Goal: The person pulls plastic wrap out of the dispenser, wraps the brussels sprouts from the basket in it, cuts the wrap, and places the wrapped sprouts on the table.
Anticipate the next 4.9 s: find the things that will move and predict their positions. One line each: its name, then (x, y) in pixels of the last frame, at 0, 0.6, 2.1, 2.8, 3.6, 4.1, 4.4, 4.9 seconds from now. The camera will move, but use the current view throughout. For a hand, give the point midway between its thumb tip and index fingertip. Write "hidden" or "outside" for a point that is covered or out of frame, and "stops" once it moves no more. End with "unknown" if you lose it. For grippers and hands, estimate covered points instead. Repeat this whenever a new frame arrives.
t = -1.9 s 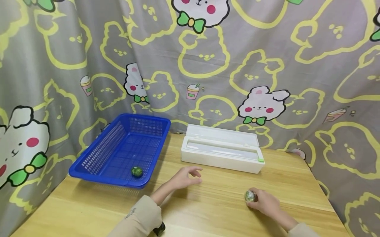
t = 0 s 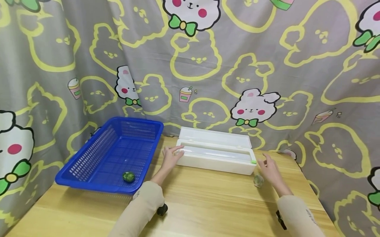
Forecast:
clear plastic wrap sheet: hidden (216, 155) (215, 149) (216, 150) (216, 148) (216, 147) stops
left hand: (183, 150) (187, 148) (187, 143) (185, 143) (184, 139) (185, 135) (184, 134) (184, 131)
right hand: (263, 158) (251, 159) (247, 155) (250, 154) (253, 149) (253, 145) (255, 144) (258, 142)

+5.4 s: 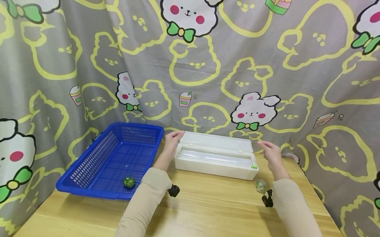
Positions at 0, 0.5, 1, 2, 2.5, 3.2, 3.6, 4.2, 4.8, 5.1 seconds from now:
clear plastic wrap sheet: (217, 147) (218, 146) (218, 145) (219, 143) (219, 142) (220, 141) (221, 140) (220, 139) stops
left hand: (184, 132) (183, 130) (182, 127) (180, 123) (180, 121) (180, 118) (180, 116) (180, 113) (179, 110) (179, 108)
right hand: (260, 142) (262, 140) (263, 137) (266, 132) (268, 131) (271, 128) (274, 127) (276, 124) (279, 121) (281, 119)

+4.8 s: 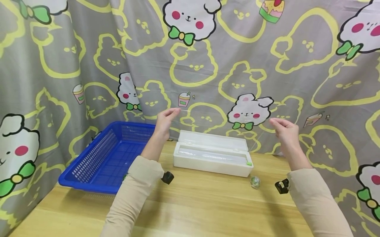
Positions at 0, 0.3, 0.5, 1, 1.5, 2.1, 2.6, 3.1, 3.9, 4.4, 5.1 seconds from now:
clear plastic wrap sheet: (218, 134) (219, 134) (219, 133) (220, 132) (221, 132) (221, 140) (220, 152) (217, 171) (213, 193) stops
left hand: (180, 109) (179, 106) (180, 105) (178, 103) (179, 105) (177, 121) (173, 142) (168, 178) (168, 221) (169, 229) (169, 227)
right hand: (272, 119) (273, 118) (274, 116) (278, 114) (280, 118) (283, 136) (284, 163) (282, 198) outside outside outside

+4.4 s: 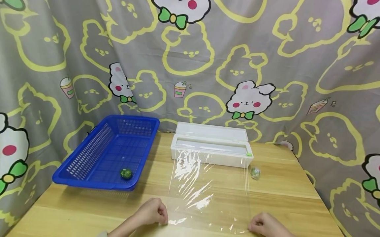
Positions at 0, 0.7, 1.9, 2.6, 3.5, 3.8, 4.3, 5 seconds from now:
left hand: (165, 225) (166, 222) (175, 209) (167, 207) (165, 196) (151, 177) (129, 166) (129, 173)
right hand: (252, 233) (253, 235) (244, 209) (249, 218) stops

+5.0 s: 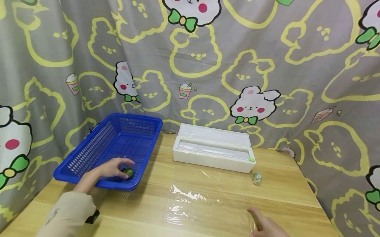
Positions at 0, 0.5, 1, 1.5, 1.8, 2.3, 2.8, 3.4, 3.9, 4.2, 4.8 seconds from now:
dark green brussels sprout: (128, 172) (127, 173) (128, 171) (135, 156) (144, 155) (175, 179) (199, 196) (210, 209) stops
left hand: (131, 173) (129, 174) (130, 173) (136, 156) (145, 156) (177, 182) (202, 200) (214, 213) (216, 209) (216, 209) (205, 205)

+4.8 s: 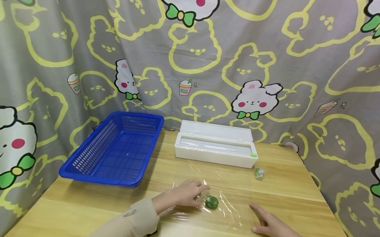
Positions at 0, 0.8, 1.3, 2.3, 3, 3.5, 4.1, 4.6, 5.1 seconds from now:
clear plastic wrap sheet: (214, 191) (214, 191) (213, 191) (214, 184) (215, 182) stops
left hand: (206, 200) (170, 219) (169, 216) (174, 192) (176, 192) (177, 197) (175, 199) (176, 200) (186, 197)

